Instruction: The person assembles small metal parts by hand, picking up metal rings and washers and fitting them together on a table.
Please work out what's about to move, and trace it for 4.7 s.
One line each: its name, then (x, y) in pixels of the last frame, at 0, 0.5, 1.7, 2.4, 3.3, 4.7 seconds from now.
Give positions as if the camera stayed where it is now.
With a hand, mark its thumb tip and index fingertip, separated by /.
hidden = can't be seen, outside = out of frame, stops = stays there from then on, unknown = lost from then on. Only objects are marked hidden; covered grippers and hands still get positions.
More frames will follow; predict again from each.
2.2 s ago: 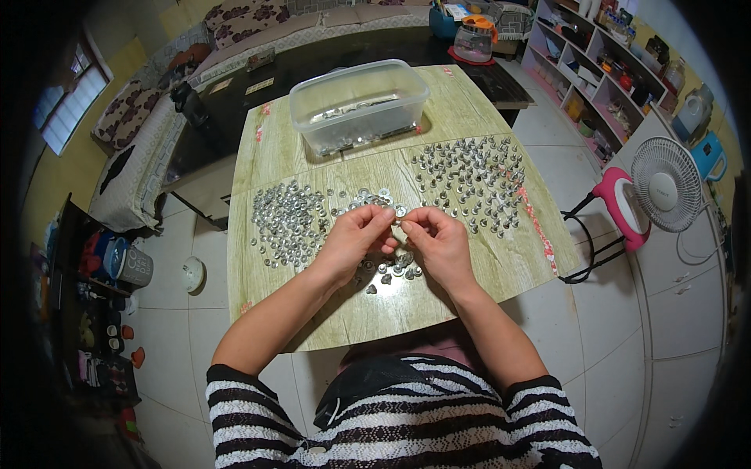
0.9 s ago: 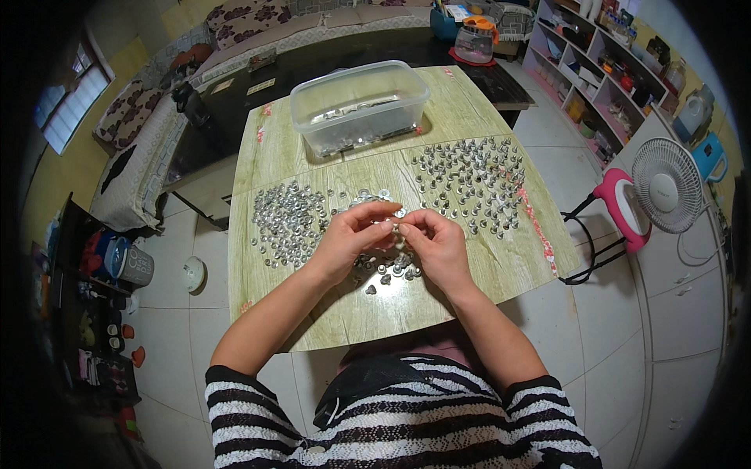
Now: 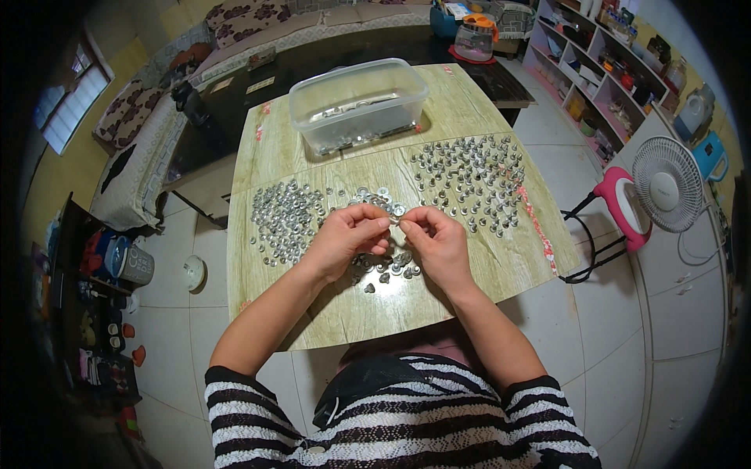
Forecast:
small metal stud: (394, 220) (395, 232) (507, 230) (522, 187) hidden hidden
small silver cap: (391, 220) (391, 231) (317, 181) hidden hidden hidden
small metal stud: hidden hidden (401, 256) (401, 256) (406, 253) (384, 228)
left hand: (383, 215)/(384, 219) (391, 235)/(389, 235) (313, 187)/(316, 174) (329, 229)/(331, 217) (368, 236)/(369, 222) (377, 237)/(376, 225)
right hand: (404, 224)/(403, 224) (400, 239)/(402, 232) (510, 235)/(513, 228) (526, 190)/(528, 185) (413, 254)/(410, 244) (393, 227)/(389, 227)

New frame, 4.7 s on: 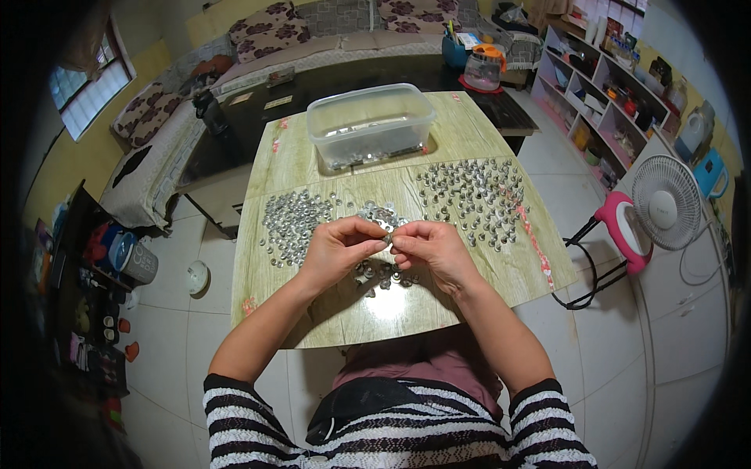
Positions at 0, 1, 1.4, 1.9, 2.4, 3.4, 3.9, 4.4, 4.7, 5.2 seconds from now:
small metal stud: (388, 238) (396, 223) (396, 223) (395, 220) (395, 219) (391, 224) (390, 224) (388, 224) (384, 225) (395, 223)
small silver cap: hidden (393, 222) (393, 222) (392, 219) (391, 218) (388, 223) (387, 221) (384, 222) (381, 221) (379, 214)
left hand: (382, 245)/(381, 234) (364, 206)/(385, 202) (384, 216)/(389, 205) (386, 214)/(393, 207) (383, 214)/(391, 212) (384, 213)/(393, 215) (384, 207)/(390, 223) (383, 204)/(386, 225) (383, 201)/(383, 227) (376, 207)/(376, 218)
right hand: (397, 236)/(394, 237) (404, 224)/(403, 223) (405, 223)/(403, 224) (406, 220)/(404, 222) (402, 221)/(401, 223) (399, 223)/(396, 224) (396, 223)/(394, 224) (393, 224)/(392, 225) (390, 226)/(392, 225) (403, 221)/(405, 222)

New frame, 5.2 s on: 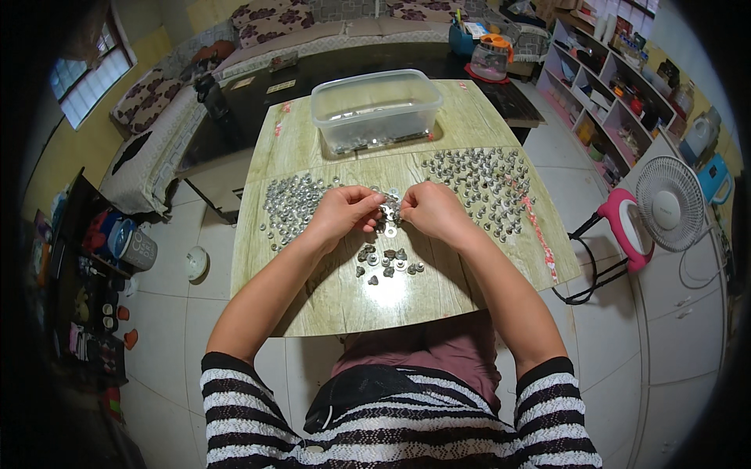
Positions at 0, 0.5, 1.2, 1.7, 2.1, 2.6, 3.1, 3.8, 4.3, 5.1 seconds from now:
small metal stud: (399, 210) (401, 213) (406, 203) (468, 204) (530, 198) (520, 197) hidden hidden hidden hidden
small silver cap: (383, 200) (391, 214) (401, 204) (421, 223) (403, 215) (380, 209) (313, 180) (320, 195) hidden hidden
small metal stud: (420, 267) (420, 267) (420, 267) (420, 267) (420, 267) (420, 267) (420, 267) (420, 267) (417, 246) (399, 229)
left hand: (380, 193)/(379, 204) (389, 215)/(390, 217) (396, 202)/(397, 208) (419, 219)/(416, 229) (404, 218)/(409, 213) (377, 213)/(379, 209) (312, 181)/(314, 181) (316, 197)/(317, 191) (366, 222)/(370, 216) (391, 227)/(399, 224)
right hand: (407, 207)/(409, 209) (407, 213)/(410, 212) (409, 207)/(410, 203) (473, 211)/(471, 203) (537, 199)/(538, 194) (525, 200)/(526, 193) (533, 197)/(534, 189) (429, 252)/(427, 245) (420, 255)/(420, 245) (409, 231)/(409, 225)

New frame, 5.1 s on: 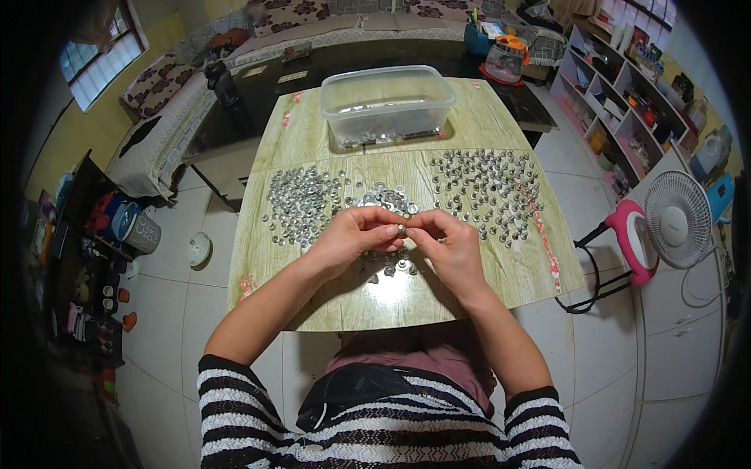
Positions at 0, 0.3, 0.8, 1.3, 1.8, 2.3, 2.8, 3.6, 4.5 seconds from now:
small metal stud: (402, 229) (401, 222) (406, 217) (409, 217) (412, 216) (417, 209) (415, 212) (402, 225) (433, 234)
small silver cap: (400, 229) (398, 221) (404, 217) (407, 216) (409, 216) (414, 208) (412, 211) (403, 220) (360, 172)
left hand: (395, 226)/(403, 223) (393, 217)/(402, 224) (382, 198)/(404, 197) (385, 198)/(406, 199) (388, 198)/(410, 197) (394, 206)/(409, 201) (401, 209)/(413, 204) (402, 214)/(399, 224) (357, 175)/(356, 174)

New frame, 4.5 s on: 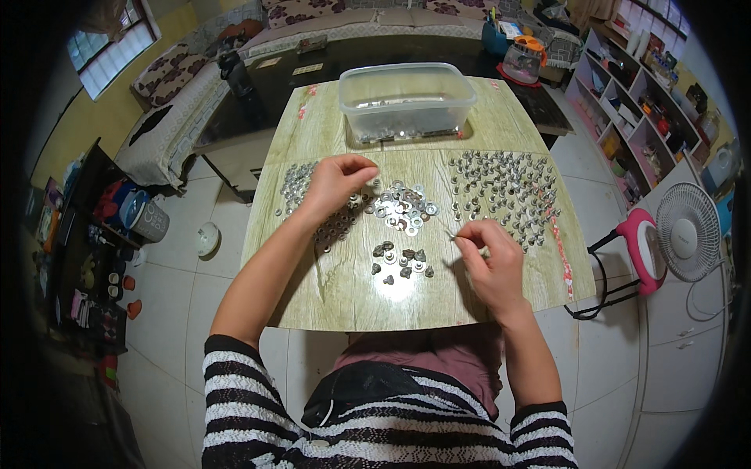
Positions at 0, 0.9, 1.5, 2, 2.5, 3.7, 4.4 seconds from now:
small metal stud: (452, 237) (550, 250) (547, 236) (551, 232) hidden hidden hidden
small metal stud with cap: (420, 256) (420, 256) (420, 256) (420, 256) (420, 256) (416, 221) (418, 220)
left hand: (375, 172)/(373, 171) (361, 177)/(362, 167) (356, 196)/(359, 185) (357, 201)/(359, 190) (395, 215)/(401, 202) (408, 225)/(423, 223) (407, 221)/(423, 223)
right hand: (463, 240)/(466, 238) (553, 254)/(558, 256) (553, 247)/(556, 246) (557, 239)/(559, 239) (445, 253)/(443, 245) (428, 228)/(428, 217) (429, 225)/(432, 219)

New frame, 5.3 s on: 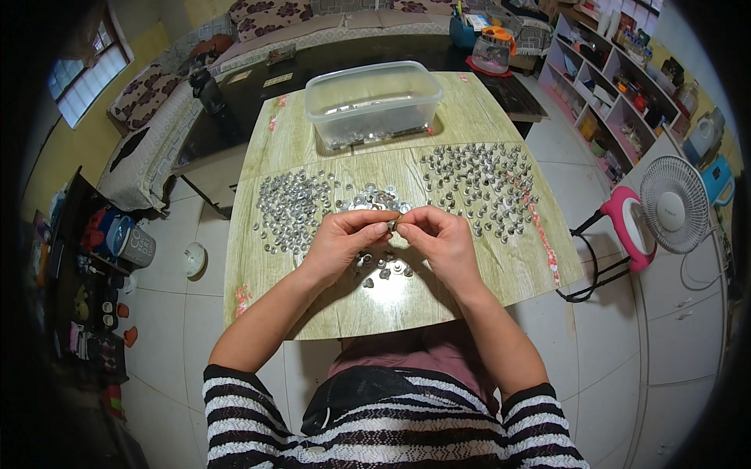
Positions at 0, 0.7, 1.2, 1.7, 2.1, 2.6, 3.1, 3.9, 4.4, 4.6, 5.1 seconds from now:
left hand: (382, 226)/(392, 216) (382, 223)/(390, 208) (370, 207)/(384, 197) (375, 211)/(385, 200) (385, 221)/(389, 207) (387, 221)/(391, 221) (387, 223)/(385, 225) (380, 217)/(382, 222) (381, 214)/(387, 218) (381, 211)/(388, 215) (384, 218)/(389, 214)

